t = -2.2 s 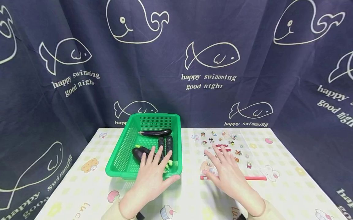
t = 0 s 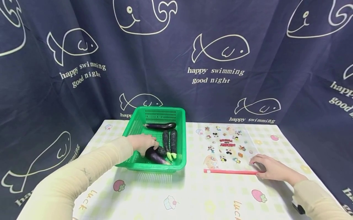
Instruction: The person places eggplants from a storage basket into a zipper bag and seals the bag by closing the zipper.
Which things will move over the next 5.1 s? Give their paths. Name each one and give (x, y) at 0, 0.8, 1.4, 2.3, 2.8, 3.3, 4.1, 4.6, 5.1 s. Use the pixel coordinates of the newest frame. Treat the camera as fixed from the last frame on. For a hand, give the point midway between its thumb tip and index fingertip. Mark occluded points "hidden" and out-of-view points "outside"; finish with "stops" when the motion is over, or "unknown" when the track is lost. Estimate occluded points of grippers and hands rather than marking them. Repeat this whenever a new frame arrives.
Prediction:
glossy purple eggplant: (154, 156) (156, 157) (156, 153) (158, 139) (162, 135) (177, 135) (203, 147) (214, 155) (218, 161)
left hand: (151, 155) (150, 155) (151, 152) (155, 141) (161, 138) (176, 138) (201, 149) (212, 158) (218, 164)
right hand: (257, 171) (255, 170) (255, 170) (254, 160) (252, 157) (251, 156) (252, 155) stops

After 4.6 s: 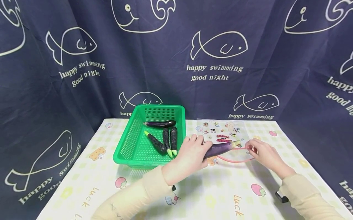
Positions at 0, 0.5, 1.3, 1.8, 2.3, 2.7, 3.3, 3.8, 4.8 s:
glossy purple eggplant: (213, 150) (218, 156) (219, 158) (221, 158) (222, 160) (222, 161) stops
left hand: (212, 154) (218, 160) (221, 161) (223, 159) (223, 165) (224, 168) (224, 169) (221, 172) (218, 173)

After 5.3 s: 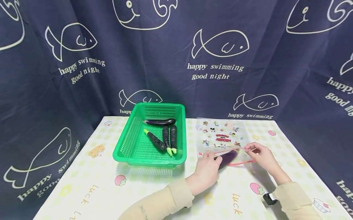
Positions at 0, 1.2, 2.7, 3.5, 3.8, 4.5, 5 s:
glossy purple eggplant: (223, 161) (229, 156) (233, 155) (236, 150) (237, 148) (239, 146) (238, 145)
left hand: (222, 169) (230, 165) (237, 173) (241, 168) (243, 166) (245, 163) (246, 161)

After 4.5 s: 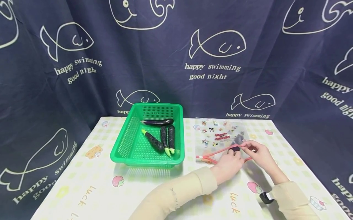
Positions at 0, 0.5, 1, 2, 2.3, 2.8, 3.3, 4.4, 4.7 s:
left hand: (242, 163) (243, 161) (243, 162) (237, 155) (231, 147) (210, 134) (191, 127) (160, 137) (158, 142)

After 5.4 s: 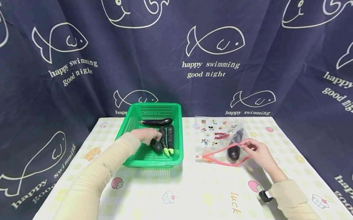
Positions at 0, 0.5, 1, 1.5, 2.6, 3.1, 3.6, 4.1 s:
dark rough vegetable with green stem: (154, 142) (154, 142) (152, 141) (152, 133) (159, 122) (165, 120) (175, 122) (189, 131)
left hand: (155, 144) (154, 143) (155, 144) (155, 134) (162, 122) (168, 121) (178, 123) (191, 132)

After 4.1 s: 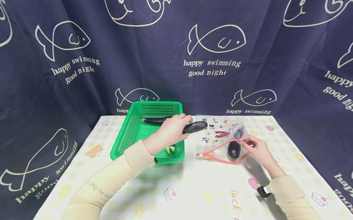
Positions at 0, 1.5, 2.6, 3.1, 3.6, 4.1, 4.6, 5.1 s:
dark rough vegetable with green stem: (191, 128) (210, 146) (217, 152) (219, 155) (220, 156) (220, 157) (221, 156) (222, 154)
left hand: (193, 130) (212, 147) (220, 154) (221, 158) (221, 160) (222, 159) stops

